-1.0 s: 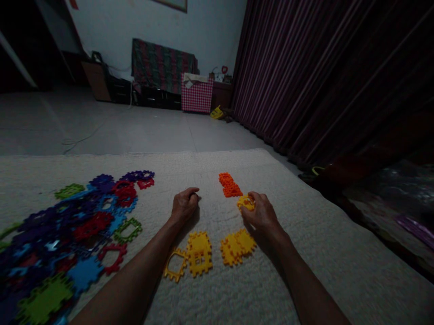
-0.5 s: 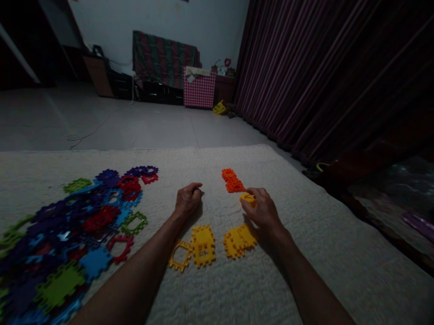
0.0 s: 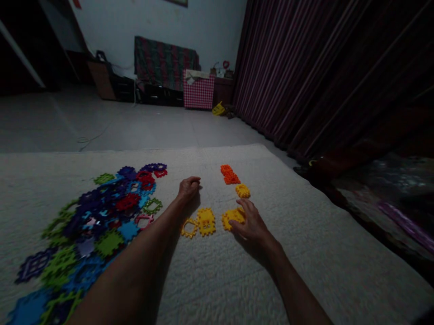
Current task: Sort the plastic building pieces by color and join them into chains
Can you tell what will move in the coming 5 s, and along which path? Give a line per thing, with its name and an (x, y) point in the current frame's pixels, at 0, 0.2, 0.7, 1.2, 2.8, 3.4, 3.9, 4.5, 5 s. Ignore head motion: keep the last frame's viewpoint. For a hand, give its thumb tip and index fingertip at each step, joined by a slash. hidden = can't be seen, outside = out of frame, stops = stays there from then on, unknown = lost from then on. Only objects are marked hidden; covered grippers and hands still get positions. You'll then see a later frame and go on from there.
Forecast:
solid yellow square tile: (237, 216) (235, 215) (228, 212) (221, 207) (231, 202) (243, 188) stops
solid yellow square tile: (231, 218) (230, 218) hidden hidden (218, 209) stops
left hand: (196, 184)/(200, 180) (187, 193)/(192, 187) (185, 199)/(191, 194) (187, 195)/(193, 190) (190, 190)/(195, 186) stops
right hand: (233, 219)/(235, 201) (229, 227)/(237, 206) (226, 217)/(226, 206) (220, 214)/(218, 204) (230, 207)/(234, 199) (246, 192)/(249, 186) unknown

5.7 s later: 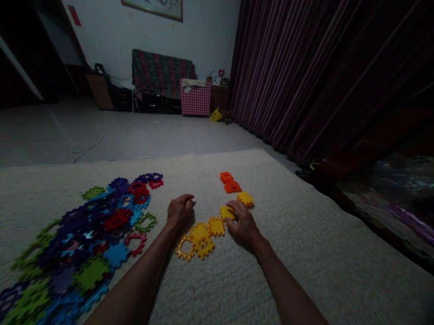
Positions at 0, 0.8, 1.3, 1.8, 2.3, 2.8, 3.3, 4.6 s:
solid yellow square tile: (228, 213) (227, 212) (226, 212) (227, 213) (245, 198) stops
solid yellow square tile: (216, 227) (216, 227) (216, 230) (216, 231) (216, 231) (216, 231) (216, 231) (207, 233)
solid yellow square tile: (200, 234) (200, 234) (200, 234) (200, 234) (200, 234) (200, 234) (200, 234) (193, 246)
left hand: (189, 202)/(194, 197) (189, 202)/(193, 197) (189, 202)/(194, 197) (189, 201)/(194, 197) (189, 201)/(194, 197) (189, 201)/(194, 197) (188, 201)/(193, 197) (187, 251)/(182, 222)
right hand: (229, 218)/(226, 207) (227, 216)/(226, 208) (224, 218)/(225, 208) (227, 220)/(225, 207) (244, 204)/(246, 191) (247, 201)/(248, 191) (230, 213)/(226, 204) (208, 248)/(210, 226)

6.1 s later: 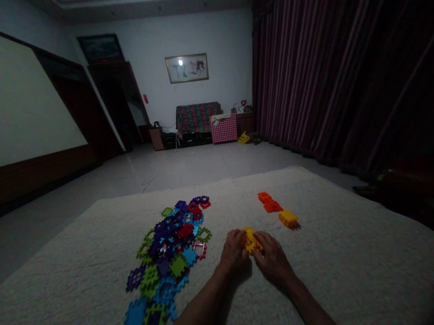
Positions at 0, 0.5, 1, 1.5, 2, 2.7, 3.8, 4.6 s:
yellow open frame tile: hidden (249, 236) (249, 235) (249, 237) (249, 238) (241, 229) stops
left hand: (243, 252)/(245, 233) (242, 244)/(246, 233) (244, 241)/(248, 241) unknown
right hand: (256, 248)/(252, 235) (259, 243)/(254, 238) (261, 241)/(258, 236) (261, 237)/(261, 231) (256, 245)/(257, 227) (259, 246)/(258, 226) (254, 245)/(255, 227) (254, 248)/(251, 229)

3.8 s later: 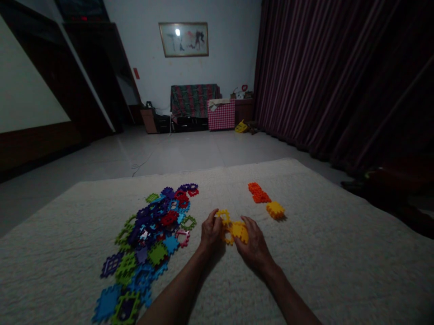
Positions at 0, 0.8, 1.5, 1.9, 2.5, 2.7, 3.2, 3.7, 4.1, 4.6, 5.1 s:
solid yellow square tile: (239, 231) (237, 230) (242, 226) (244, 227) (239, 229) (242, 229) (251, 229) (251, 228) (250, 227) (251, 226) (276, 211)
yellow open frame tile: (223, 218) (226, 219) (228, 223) (228, 223) (227, 224) (228, 224) (231, 226) stops
left hand: (221, 217)/(219, 210) (223, 219)/(222, 211) (223, 221)/(223, 212) (226, 225)/(223, 211) (224, 225)/(222, 211) (224, 225)/(223, 212) (225, 226)/(225, 213) (226, 224)/(227, 213) (222, 220)/(224, 212) stops
right hand: (238, 235)/(241, 217) (238, 238)/(237, 219) (246, 234)/(245, 220) (245, 234)/(246, 218) (241, 236)/(238, 220) (244, 235)/(241, 218) (249, 233)/(253, 216) (250, 231)/(251, 218) (248, 232)/(251, 217) (252, 232)/(255, 218) (275, 220)/(283, 206)

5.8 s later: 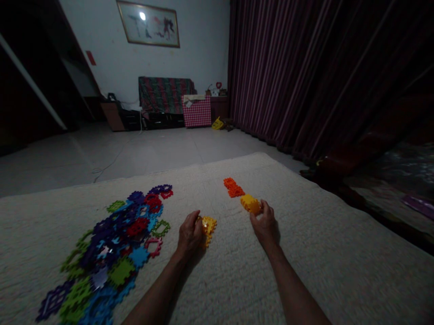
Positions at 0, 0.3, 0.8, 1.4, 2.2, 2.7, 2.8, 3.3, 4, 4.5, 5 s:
yellow window tile: hidden hidden (208, 226) (210, 230) (210, 230) (211, 227) (211, 227) (256, 209) stops
left hand: (199, 221)/(200, 212) (196, 219)/(199, 212) (196, 224)/(200, 216) (202, 226)/(206, 217) (208, 227)/(208, 213) (211, 228)/(210, 213) (210, 227)/(209, 213) (195, 218)/(195, 210) (195, 218)/(196, 211) (202, 223)/(205, 222) (204, 224)/(208, 220)
right hand: (254, 212)/(261, 200) (253, 212)/(261, 200) (217, 236)/(213, 220) (218, 234)/(213, 223) (213, 238)/(208, 220) (215, 238)/(206, 221) (216, 237)/(208, 219) (259, 215)/(258, 199) (258, 217)/(254, 201) (219, 228)/(219, 222) (219, 227)/(217, 223)

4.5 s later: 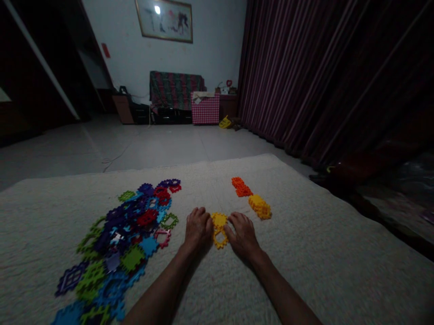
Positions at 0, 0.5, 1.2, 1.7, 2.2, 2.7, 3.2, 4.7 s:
solid yellow square tile: (219, 220) (220, 221) (224, 217) (232, 219) (232, 219) (264, 211) (265, 213) (263, 209)
left hand: (209, 219)/(212, 218) (211, 220)/(215, 217) (213, 223)/(216, 217) (214, 226)/(219, 224) stops
right hand: (226, 226)/(226, 220) (226, 225)/(224, 221) (229, 227)/(226, 217) (240, 215)/(234, 210) (232, 224)/(232, 212) (258, 210)/(269, 202) stops

